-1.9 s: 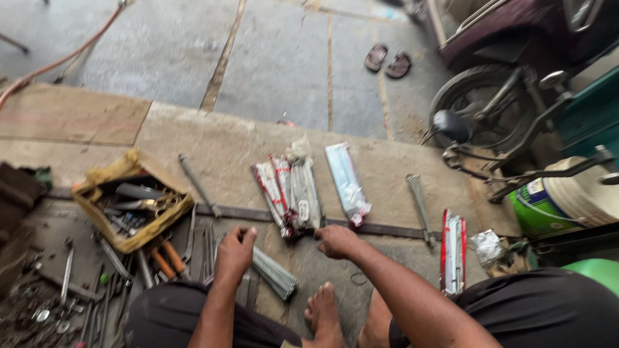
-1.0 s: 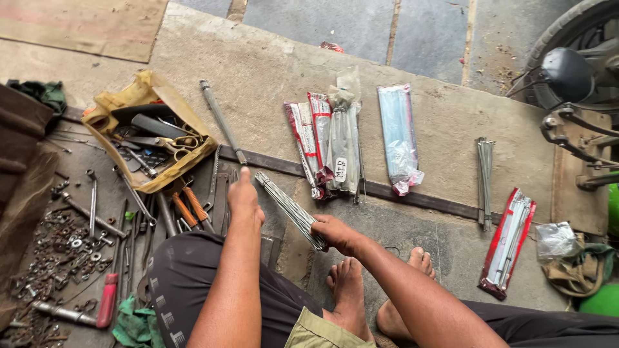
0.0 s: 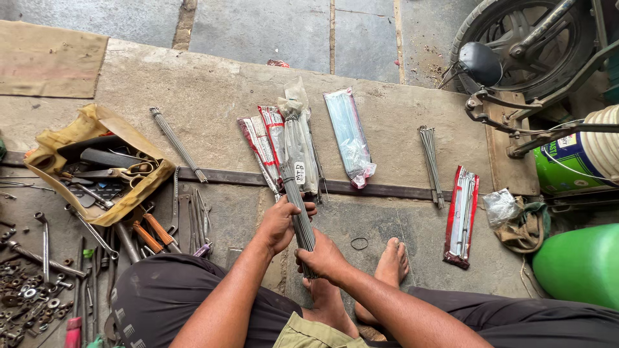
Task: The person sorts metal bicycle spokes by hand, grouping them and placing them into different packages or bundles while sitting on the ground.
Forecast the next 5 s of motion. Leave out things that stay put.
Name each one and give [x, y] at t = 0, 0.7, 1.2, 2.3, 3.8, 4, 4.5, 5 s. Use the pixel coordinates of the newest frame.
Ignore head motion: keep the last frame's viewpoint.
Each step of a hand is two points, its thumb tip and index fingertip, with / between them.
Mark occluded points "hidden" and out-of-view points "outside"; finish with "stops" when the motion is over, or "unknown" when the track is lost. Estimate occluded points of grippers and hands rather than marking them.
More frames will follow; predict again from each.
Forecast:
large tied bundle of metal spokes: [299, 218] [291, 219] [291, 218] [300, 226] [308, 229] [308, 228] [304, 227] [303, 228]
left hand: [296, 209]/[302, 194] [285, 199]/[302, 190] [282, 196]/[303, 186] [286, 196]/[300, 194] [297, 207]/[306, 194] [297, 208]/[307, 196] [296, 207]/[306, 197] [300, 212]/[305, 199]
right hand: [297, 251]/[302, 240] [296, 250]/[294, 242] [290, 258]/[295, 250] [307, 235]/[305, 239] [306, 236]/[315, 231] [308, 238]/[313, 230] [317, 231]/[317, 224] [308, 237]/[312, 237]

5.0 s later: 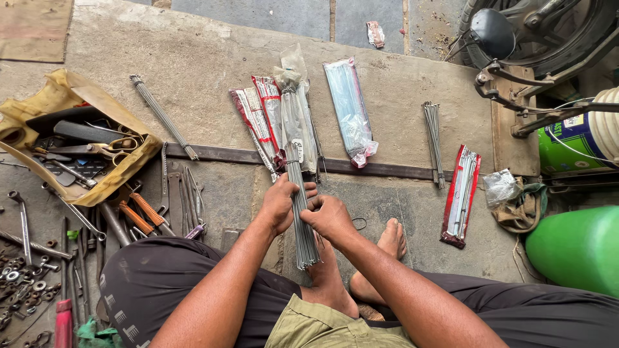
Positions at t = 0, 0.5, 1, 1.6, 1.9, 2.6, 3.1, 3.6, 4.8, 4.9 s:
large tied bundle of metal spokes: [300, 208] [303, 206] [306, 208] [307, 206] [303, 205] [306, 205] [310, 201] [307, 201] [303, 195] [301, 196]
left hand: [296, 187]/[302, 173] [303, 188]/[305, 175] [307, 198]/[313, 176] [306, 195]/[302, 174] [300, 181]/[301, 174] [300, 177]/[302, 170] [307, 181]/[300, 161] [312, 183]/[303, 160] [307, 174]/[300, 156] [303, 173]/[296, 158]
right hand: [305, 214]/[309, 214] [312, 202]/[311, 208] [310, 209]/[314, 214] [311, 205]/[316, 207] [307, 201]/[314, 202] [314, 202]/[319, 209] [319, 198]/[315, 204] [314, 202]/[312, 205] [311, 189]/[309, 200] [311, 191]/[312, 200]

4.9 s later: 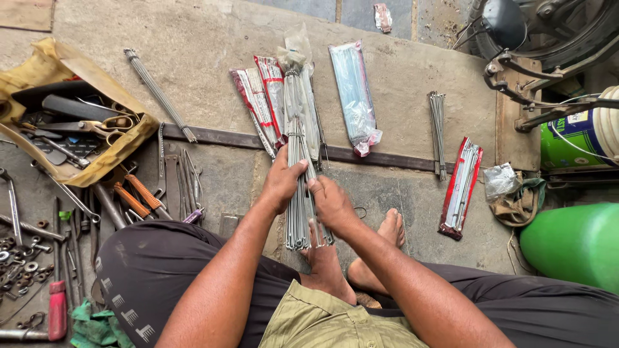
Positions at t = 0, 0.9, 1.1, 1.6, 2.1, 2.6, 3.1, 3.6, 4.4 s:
large tied bundle of metal spokes: [302, 185] [302, 196] [302, 196] [309, 203] [309, 206] [308, 207] [307, 205] [309, 203] [280, 188]
thin bunch of metal spokes: hidden hidden hidden hidden [337, 215] [344, 216] [337, 213] [339, 212] [321, 227]
left hand: [305, 161]/[298, 145] [306, 168]/[303, 158] [308, 167]/[300, 154] [319, 177]/[320, 166] [317, 175]/[323, 168] [319, 178]/[320, 170] [311, 170]/[318, 166] [317, 173]/[320, 171] [276, 159]/[273, 161]
right hand: [313, 180]/[313, 190] [319, 200]/[316, 206] [324, 195]/[322, 207] [323, 167]/[323, 171] [325, 166]/[321, 172] [326, 169]/[324, 174] [317, 177]/[318, 182] [319, 177]/[322, 185] [318, 202]/[322, 203]

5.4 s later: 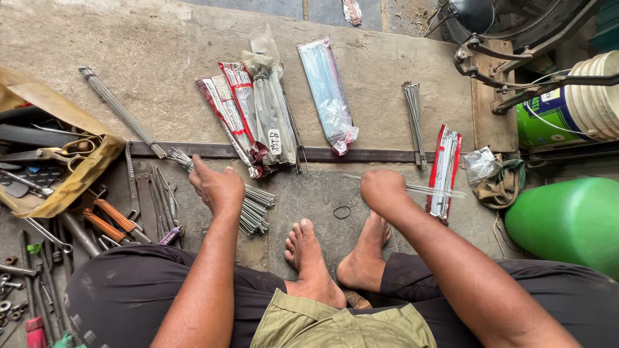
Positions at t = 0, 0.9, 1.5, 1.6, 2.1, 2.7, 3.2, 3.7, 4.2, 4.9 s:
thin bunch of metal spokes: [406, 187] [334, 157] [324, 196] [321, 196] [323, 198] [320, 199] [316, 193] [318, 188] [333, 192] [363, 217]
left hand: [228, 172]/[191, 160] [317, 194]/[319, 199] [316, 202]/[318, 194] [314, 203]/[320, 191] [308, 204]/[317, 191] [309, 201]/[311, 193] [307, 200]/[312, 188] [308, 199]/[309, 193] [335, 201]/[346, 206] [359, 225]/[373, 230]
right hand: [370, 185]/[371, 184] [327, 189]/[324, 171] [320, 202]/[319, 191] [319, 202]/[318, 193] [319, 202]/[318, 194] [316, 202]/[316, 194] [310, 197]/[311, 192] [310, 190]/[317, 190] [330, 170]/[337, 182] [389, 175]/[389, 151]

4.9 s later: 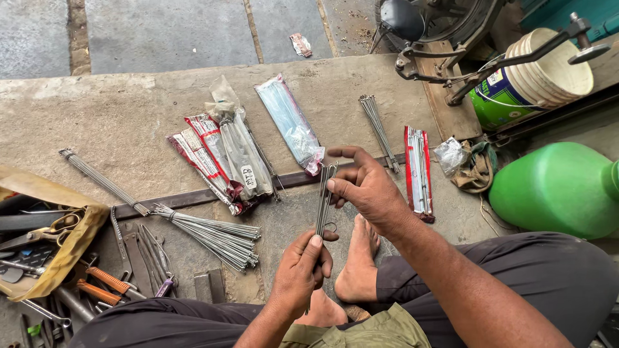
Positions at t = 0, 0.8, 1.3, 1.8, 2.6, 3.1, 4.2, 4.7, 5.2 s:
thin bunch of metal spokes: [319, 227] [323, 223] [268, 218] [62, 320] outside hidden [292, 178] stops
left hand: [318, 236]/[335, 237] [321, 235]/[331, 240] [286, 229]/[293, 233] [101, 342]/[95, 338] outside outside [284, 188]/[287, 181] [282, 185]/[286, 177] [282, 184]/[285, 185]
right hand: [330, 183]/[328, 161] [347, 166]/[348, 164] [430, 38]/[432, 27] [113, 171]/[113, 171] unknown

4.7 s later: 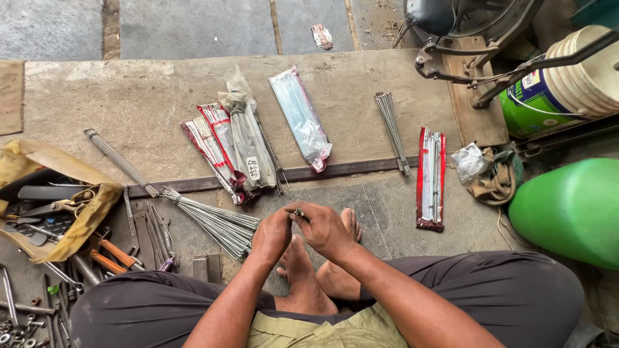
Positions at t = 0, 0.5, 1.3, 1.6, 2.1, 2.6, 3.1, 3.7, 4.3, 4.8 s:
thin bunch of metal spokes: [297, 214] [294, 211] [314, 230] [309, 226] [268, 188] [267, 191] [270, 195] [271, 192] [295, 205] [300, 210]
small bunch of shiny spokes: [431, 177] [431, 177] [431, 177] [431, 177] [431, 177] [431, 177] [441, 173] [439, 170] [317, 205] [311, 208]
left hand: [287, 217]/[292, 209] [287, 216]/[291, 215] [319, 243]/[317, 252] [313, 232]/[312, 240] [281, 199]/[285, 206] [279, 202]/[283, 209] [281, 206]/[285, 212] [285, 201]/[286, 199] [293, 210]/[294, 204] [290, 215]/[296, 208]
right hand: [293, 216]/[288, 206] [286, 214]/[281, 207] [304, 184]/[298, 173] [316, 182]/[312, 179] [446, 186]/[444, 183] [440, 198]/[445, 196] [447, 194]/[452, 193] [436, 187]/[439, 187] [309, 209]/[306, 201] [303, 213]/[292, 194]

